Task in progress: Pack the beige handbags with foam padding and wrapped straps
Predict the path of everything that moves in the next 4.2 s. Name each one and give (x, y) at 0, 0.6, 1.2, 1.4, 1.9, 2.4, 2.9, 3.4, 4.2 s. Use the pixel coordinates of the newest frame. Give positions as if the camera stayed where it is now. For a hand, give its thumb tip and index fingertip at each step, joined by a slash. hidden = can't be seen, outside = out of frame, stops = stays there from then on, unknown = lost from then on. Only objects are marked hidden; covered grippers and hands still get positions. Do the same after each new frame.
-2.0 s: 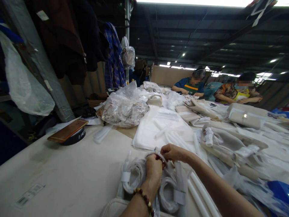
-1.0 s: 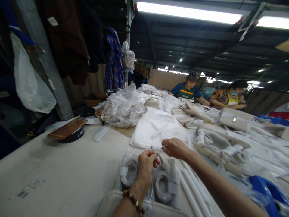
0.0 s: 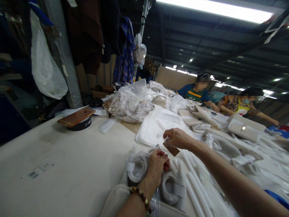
small tan hang tag: (172, 148) (176, 160) (175, 167) (172, 168) (174, 167) (173, 168) (168, 169) (166, 166) (163, 167)
left hand: (166, 156)/(165, 155) (171, 160)/(168, 159) (163, 165)/(164, 161) (164, 166)/(165, 167) (164, 168)/(165, 167) (169, 171)/(165, 166) (170, 179)/(170, 172) (183, 201)/(179, 171) (161, 168)/(161, 160)
right hand: (168, 144)/(164, 141) (172, 155)/(172, 149) (175, 167)/(174, 167) (170, 169)/(168, 168) (171, 161)/(170, 166) (168, 166)/(168, 167) (164, 159)/(169, 165) (163, 156)/(167, 162) (171, 155)/(168, 157)

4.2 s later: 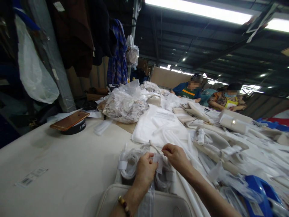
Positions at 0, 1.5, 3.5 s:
small tan hang tag: (158, 163) (158, 152) (158, 152)
left hand: (156, 164)/(155, 156) (146, 183)/(152, 168) unknown

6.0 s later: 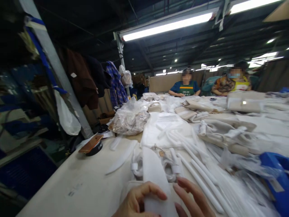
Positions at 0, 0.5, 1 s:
curved white foam strip: (154, 178) outside (238, 200)
left hand: outside/(162, 203) outside (206, 209)/(209, 193)

